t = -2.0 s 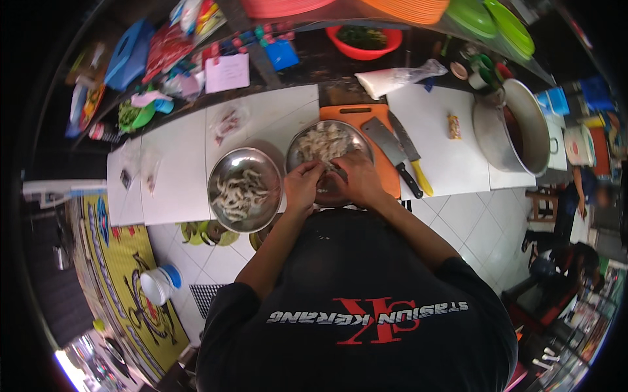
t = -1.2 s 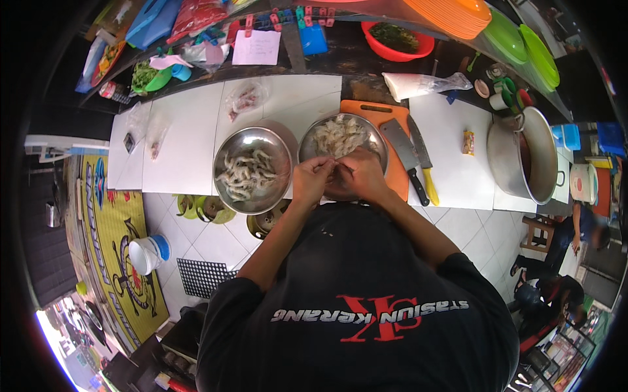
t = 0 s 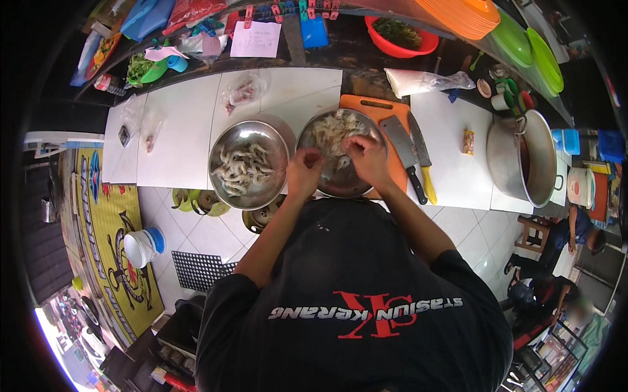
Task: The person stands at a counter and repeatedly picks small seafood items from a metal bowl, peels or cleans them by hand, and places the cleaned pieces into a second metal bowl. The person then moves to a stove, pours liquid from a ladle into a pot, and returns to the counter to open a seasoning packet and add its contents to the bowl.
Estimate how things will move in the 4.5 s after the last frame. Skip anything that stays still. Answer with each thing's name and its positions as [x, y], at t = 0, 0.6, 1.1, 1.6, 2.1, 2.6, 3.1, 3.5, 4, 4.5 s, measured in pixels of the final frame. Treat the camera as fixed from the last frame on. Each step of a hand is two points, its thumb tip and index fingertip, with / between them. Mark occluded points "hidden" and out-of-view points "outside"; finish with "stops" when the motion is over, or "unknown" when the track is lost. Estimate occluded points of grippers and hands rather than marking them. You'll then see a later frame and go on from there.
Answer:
raw shrimp: hidden hidden hidden [348, 157] [337, 159] [333, 160] [342, 167] [341, 154] [338, 153] [334, 154]
left hand: [325, 160]/[320, 153] [340, 166]/[338, 160] [248, 166]/[241, 158] [349, 164]/[347, 151] [335, 162]/[334, 154] [327, 157]/[327, 150] [336, 160]/[335, 156] [339, 150]/[342, 148] [336, 154]/[339, 150] [329, 152]/[331, 148]
right hand: [349, 143]/[347, 140] [374, 134]/[371, 131] [370, 155]/[371, 151] [356, 160]/[356, 153] [354, 161]/[355, 158] [354, 127]/[355, 122] [344, 162]/[345, 162] [350, 149]/[351, 146] [345, 153]/[344, 151] [354, 144]/[352, 142]

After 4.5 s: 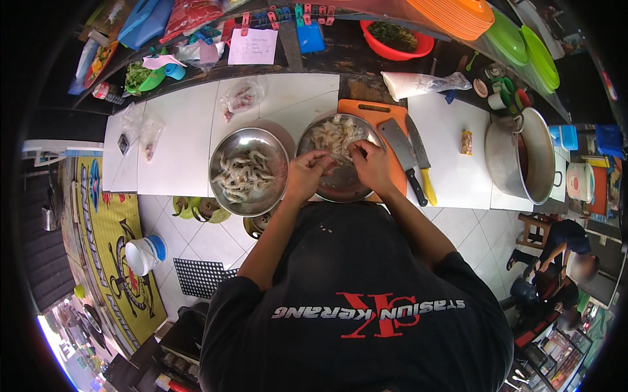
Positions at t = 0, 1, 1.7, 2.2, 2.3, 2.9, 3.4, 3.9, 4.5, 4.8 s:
steel bowl for shrimp shells: [341, 157] [341, 162] [423, 232] [461, 318] [466, 323] [491, 329] [499, 352] [490, 370] [498, 387] outside
left hand: [328, 158]/[330, 153] [251, 154]/[247, 142] [437, 224]/[448, 208] [476, 317]/[487, 314] [477, 325]/[487, 323] [520, 321]/[520, 329] [530, 340]/[531, 344] [525, 361]/[524, 365] [526, 375]/[525, 375] [528, 379]/[527, 379]
right hand: [352, 149]/[351, 147] [379, 181]/[386, 178] [427, 263]/[418, 265] [447, 341]/[442, 340] [449, 345]/[444, 344] [477, 346]/[473, 344] [488, 362]/[487, 360] [487, 372]/[487, 371] [498, 389]/[497, 388] outside

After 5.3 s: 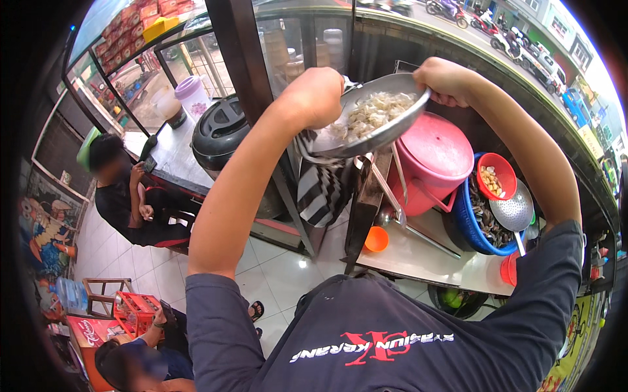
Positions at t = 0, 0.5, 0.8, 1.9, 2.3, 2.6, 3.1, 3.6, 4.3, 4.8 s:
steel bowl for shrimp shells: [370, 118] [344, 152] [352, 145] [387, 143] [386, 134] [402, 136] [368, 80] [406, 276] [499, 345] [541, 352]
black-and-white striped plastic bag: [322, 181] [325, 194] [334, 202] [351, 209] [355, 208] [351, 196] [346, 169] [323, 217] hidden hidden
left hand: [321, 105]/[335, 98] [320, 132]/[323, 121] [322, 145]/[325, 136] [340, 171]/[342, 155] [341, 174]/[343, 159] [338, 179]/[342, 163] [326, 149]/[325, 132] [353, 315]/[365, 285] [481, 352]/[487, 342] [534, 355]/[537, 348]
right hand: [417, 84]/[426, 94] [345, 116]/[346, 112] [347, 111]/[353, 111] [374, 76]/[378, 77] [392, 65]/[389, 65] [453, 89]/[443, 72] [410, 25]/[413, 5] [447, 309]/[469, 289] outside outside

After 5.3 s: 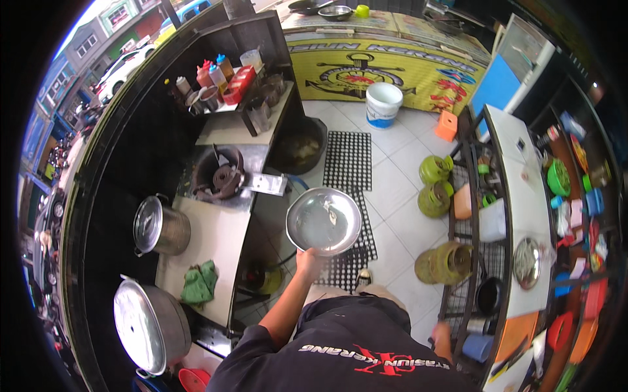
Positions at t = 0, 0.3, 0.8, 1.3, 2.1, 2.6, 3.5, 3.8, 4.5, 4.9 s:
steel bowl for shrimp shells: [323, 221] [312, 157] [307, 102] [316, 92] [327, 81] [334, 69] [325, 104] [332, 116] [321, 122] [308, 127]
lime-green long-handled ladle: [362, 11] [362, 11] [362, 11] [362, 10] [383, 21] [386, 9] [398, 93] [398, 96] [387, 83] [333, 96]
left hand: [318, 251]/[312, 237] [313, 181]/[305, 173] [306, 114]/[301, 114] [323, 96]/[317, 101] [336, 83]/[327, 87] [336, 75]/[330, 77] [339, 108]/[334, 111] [344, 118]/[340, 123] [330, 126]/[326, 131] [310, 133]/[308, 138]
right hand: [434, 323]/[434, 323] [381, 128]/[382, 123] [352, 30]/[350, 30] [364, 10]/[363, 6] [376, 12]/[377, 13] [401, 9]/[395, 10] [409, 95]/[412, 96] [409, 99]/[410, 102] [411, 84]/[414, 86] [365, 84]/[364, 85]

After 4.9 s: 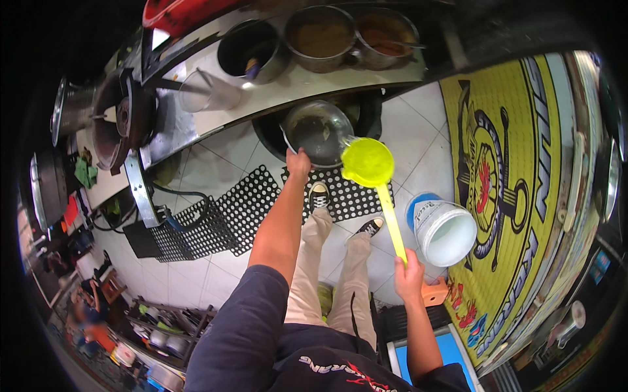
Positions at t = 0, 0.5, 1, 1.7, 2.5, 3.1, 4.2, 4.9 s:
steel bowl for shrimp shells: [319, 133] [283, 132] [291, 123] [304, 130] [290, 127] [256, 132] [295, 148] [232, 186]
lime-green long-handled ladle: [374, 178] [326, 133] [337, 132] [336, 128] [323, 126] [341, 120] [465, 242] hidden
left hand: [301, 148]/[297, 145] [289, 139]/[281, 137] [295, 136]/[284, 126] [298, 131]/[295, 130] [291, 137]/[282, 128] [280, 141]/[263, 133] [302, 176]/[294, 173] [266, 207]/[255, 204]
right hand: [398, 258]/[401, 251] [361, 197]/[367, 192] [369, 201]/[373, 194] [361, 199]/[365, 191] [353, 193]/[355, 183] [367, 187]/[369, 185] [474, 265]/[472, 268] [331, 167]/[312, 151]

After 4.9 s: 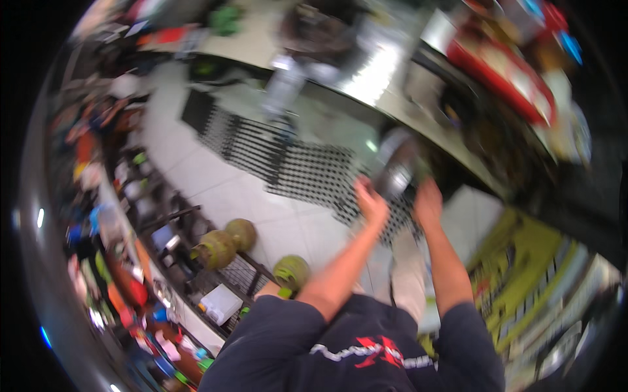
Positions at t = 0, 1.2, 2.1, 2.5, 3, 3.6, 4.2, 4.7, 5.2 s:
steel bowl for shrimp shells: [395, 165] [263, 258] [204, 345] [198, 343] stops
steel bowl of peeled shrimp: hidden [160, 298] [160, 298] [160, 298] [156, 293] [163, 289] [142, 285] stops
yellow seasoning packet: hidden hidden [125, 243] [125, 243] [125, 243] [124, 243] [117, 257] [103, 260] [99, 264]
left hand: [369, 187]/[363, 179] [288, 258]/[287, 247] [219, 336]/[226, 329] [182, 295]/[186, 292] [175, 295]/[179, 298] [174, 287]/[179, 287] [134, 264]/[138, 271] [114, 259]/[116, 260] [109, 263]/[110, 264]
right hand: [417, 201]/[417, 183] [444, 157]/[438, 157] [169, 139]/[174, 138] [123, 188]/[123, 184] [139, 200]/[140, 197] [132, 238]/[132, 235] [125, 251]/[125, 252] [109, 255]/[111, 255] [106, 257]/[107, 257]

